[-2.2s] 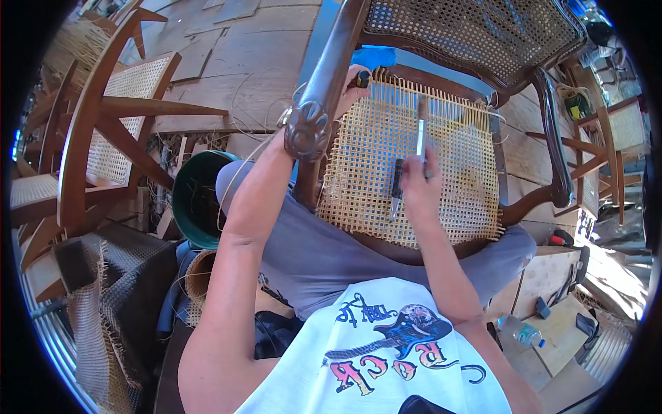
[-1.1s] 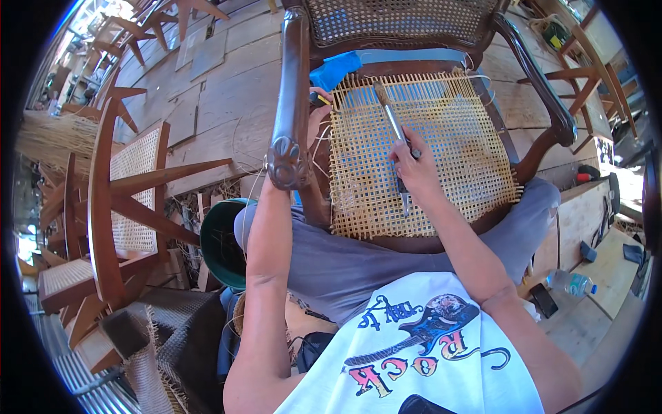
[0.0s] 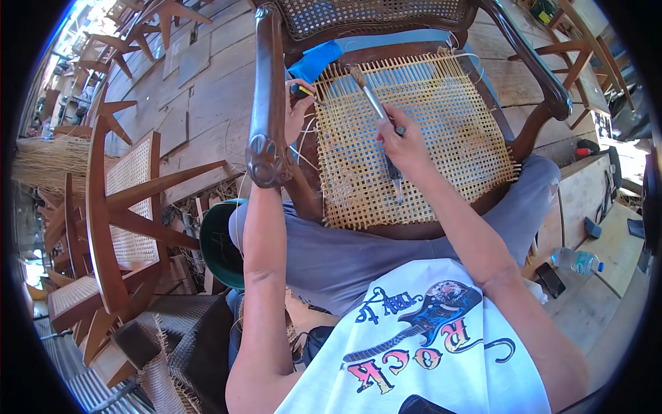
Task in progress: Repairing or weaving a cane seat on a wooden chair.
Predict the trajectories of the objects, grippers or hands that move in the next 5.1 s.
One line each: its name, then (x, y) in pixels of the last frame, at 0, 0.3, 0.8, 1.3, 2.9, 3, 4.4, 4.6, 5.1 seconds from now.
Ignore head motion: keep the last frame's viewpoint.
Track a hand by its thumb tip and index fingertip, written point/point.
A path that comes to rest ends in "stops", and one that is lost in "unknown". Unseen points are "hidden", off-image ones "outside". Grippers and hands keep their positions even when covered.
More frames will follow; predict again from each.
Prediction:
small hammer with metal handle: (374, 100) (374, 103) (383, 111) (381, 110) (383, 111) (386, 109) (390, 115) (371, 109) (400, 112)
black and yellow screwdriver: (304, 91) (301, 90) (306, 87) (311, 83) (321, 90) (322, 89) hidden (304, 89) (315, 106)
left hand: (311, 97)/(309, 87) (309, 94)/(306, 86) (317, 94)/(313, 86) (315, 93)/(311, 90) (324, 100)/(319, 95) (325, 101)/(320, 95) (298, 89)/(302, 80) (308, 99)/(305, 94) (316, 113)/(311, 109)
right hand: (376, 123)/(372, 112) (383, 122)/(379, 110) (393, 132)/(385, 120) (395, 132)/(389, 118) (393, 132)/(390, 117) (394, 130)/(392, 116) (404, 137)/(398, 121) (387, 129)/(382, 115) (414, 136)/(408, 119)

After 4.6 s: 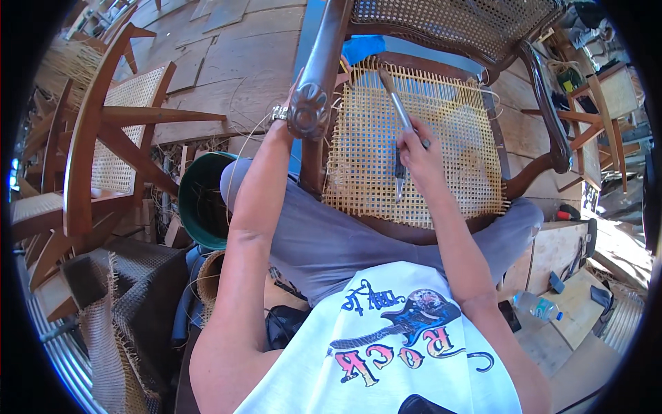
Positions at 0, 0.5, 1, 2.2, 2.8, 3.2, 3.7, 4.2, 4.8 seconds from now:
small hammer with metal handle: (400, 109) (426, 121) (418, 117) (350, 177) (352, 175) (349, 166) (348, 169) (360, 147) (351, 165)
black and yellow screwdriver: (344, 69) (348, 88) hidden (343, 91) (339, 83) (332, 82) (338, 82) stops
left hand: (344, 79)/(343, 74) (347, 95)/(343, 90) unknown
right hand: (409, 131)/(407, 118) (433, 145)/(430, 130) (421, 140)/(418, 127) (361, 207)/(349, 199) (365, 206)/(354, 200) (365, 194)/(353, 189) (360, 194)/(349, 191) (369, 187)/(359, 182) (364, 190)/(353, 187)

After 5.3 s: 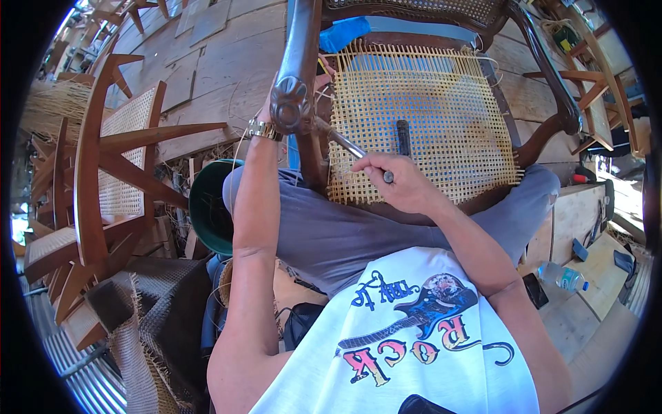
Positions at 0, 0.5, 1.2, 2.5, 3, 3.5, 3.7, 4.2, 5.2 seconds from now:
small hammer with metal handle: (351, 147) (354, 128) (352, 144) (398, 112) (384, 99) (407, 103) (405, 99) (417, 83) (413, 84)
black and yellow screwdriver: (322, 67) (323, 67) (324, 64) (320, 59) (318, 65) (327, 56) (329, 50) (338, 52) (326, 50)
left hand: (318, 80)/(316, 74) (330, 77)/(326, 68) (330, 74)/(326, 64) (324, 65)/(320, 59) (323, 70)/(321, 62) (333, 59)/(330, 51) (340, 55)/(336, 47) (348, 57)/(342, 49) (333, 58)/(331, 48)
right hand: (369, 167)/(359, 166) (376, 158)/(366, 156) (372, 167)/(361, 165) (411, 140)/(408, 119) (391, 123)/(392, 109) (413, 126)/(414, 111) (413, 123)/(413, 108) (422, 105)/(421, 92) (417, 102)/(414, 91)

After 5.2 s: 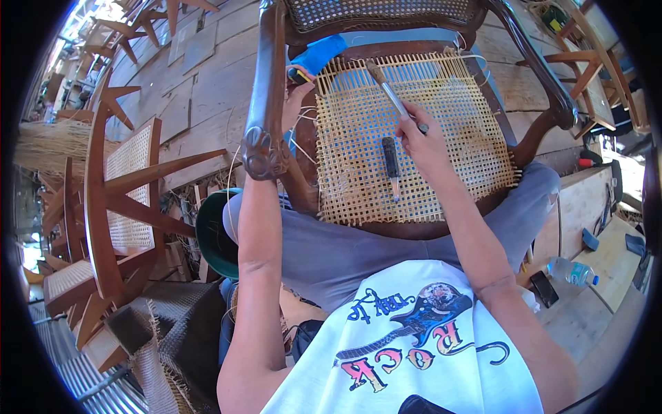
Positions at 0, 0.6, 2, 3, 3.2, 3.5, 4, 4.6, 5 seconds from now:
small hammer with metal handle: (394, 98) (386, 97) (369, 112) (388, 121) (379, 126) (393, 119) (398, 120) (398, 125) (398, 134)
black and yellow screwdriver: (303, 77) (298, 81) (307, 81) (316, 92) (303, 88) (311, 92) (311, 88) (323, 96) (323, 94)
left hand: (311, 84)/(307, 74) (307, 84)/(305, 78) (313, 88)/(311, 79) (320, 98)/(320, 87) (315, 97)/(315, 87) (319, 99)/(318, 86) (316, 96)/(313, 84) (327, 106)/(319, 93) (325, 105)/(319, 95)
right hand: (400, 117)/(397, 105) (392, 121)/(389, 109) (379, 126)/(376, 113) (390, 145)/(386, 132) (392, 149)/(386, 136) (397, 141)/(396, 127) (401, 141)/(401, 128) (407, 149)/(404, 133) (410, 159)/(406, 140)

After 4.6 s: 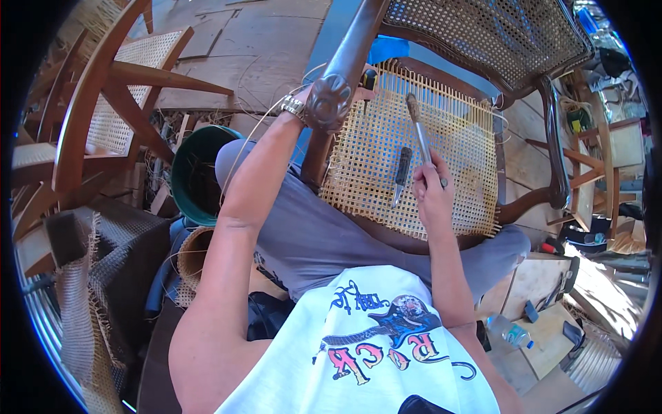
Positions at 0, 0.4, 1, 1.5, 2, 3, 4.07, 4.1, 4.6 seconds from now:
small hammer with metal handle: (423, 142) (420, 149) (427, 147) (428, 132) (423, 123) (432, 116) (403, 117) (406, 116) (408, 123)
black and yellow screwdriver: (369, 85) (369, 83) (358, 78) (369, 66) (373, 66) (370, 65) (372, 67) (370, 65) (379, 66)
left hand: (369, 95)/(367, 80) (368, 94)/(365, 82) (365, 80)/(362, 68) (375, 70)/(373, 62) (377, 73)/(378, 65) stops
right hand: (423, 165)/(423, 150) (423, 175)/(423, 157) (427, 172)/(428, 157) (428, 154)/(428, 141) (423, 143)/(423, 131) (430, 133)/(430, 121) (420, 134)/(416, 122) (418, 134)/(414, 123) (425, 137)/(421, 125)

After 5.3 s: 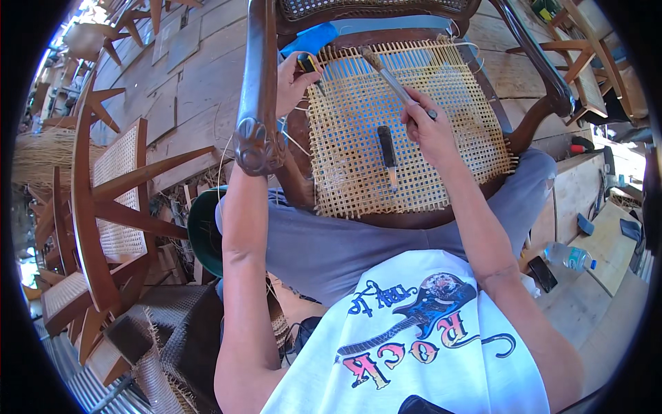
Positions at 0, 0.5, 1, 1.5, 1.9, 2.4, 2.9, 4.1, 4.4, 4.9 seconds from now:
small hammer with metal handle: (396, 86) (388, 94) (399, 95) (403, 93) (382, 107) (379, 112) (402, 97) (398, 115) (381, 136) (378, 130)
black and yellow screwdriver: (310, 68) (315, 69) (308, 67) (304, 70) (304, 71) (310, 75) (318, 79) (322, 79) (325, 85) (317, 84)
left hand: (317, 72)/(315, 63) (319, 78)/(320, 69) (315, 74)/(313, 65) (314, 75)/(312, 68) (312, 78)/(309, 68) (318, 83)/(315, 74) (322, 86)/(317, 76) (325, 91)/(320, 85) (327, 92)/(315, 87) (330, 98)/(314, 78)
right hand: (409, 102)/(401, 91) (397, 115)/(390, 102) (415, 114)/(404, 102) (421, 111)/(411, 99) (396, 128)/(387, 115) (404, 126)/(394, 113) (410, 119)/(405, 105) (415, 142)/(406, 125) (412, 150)/(404, 134) (407, 148)/(398, 132)

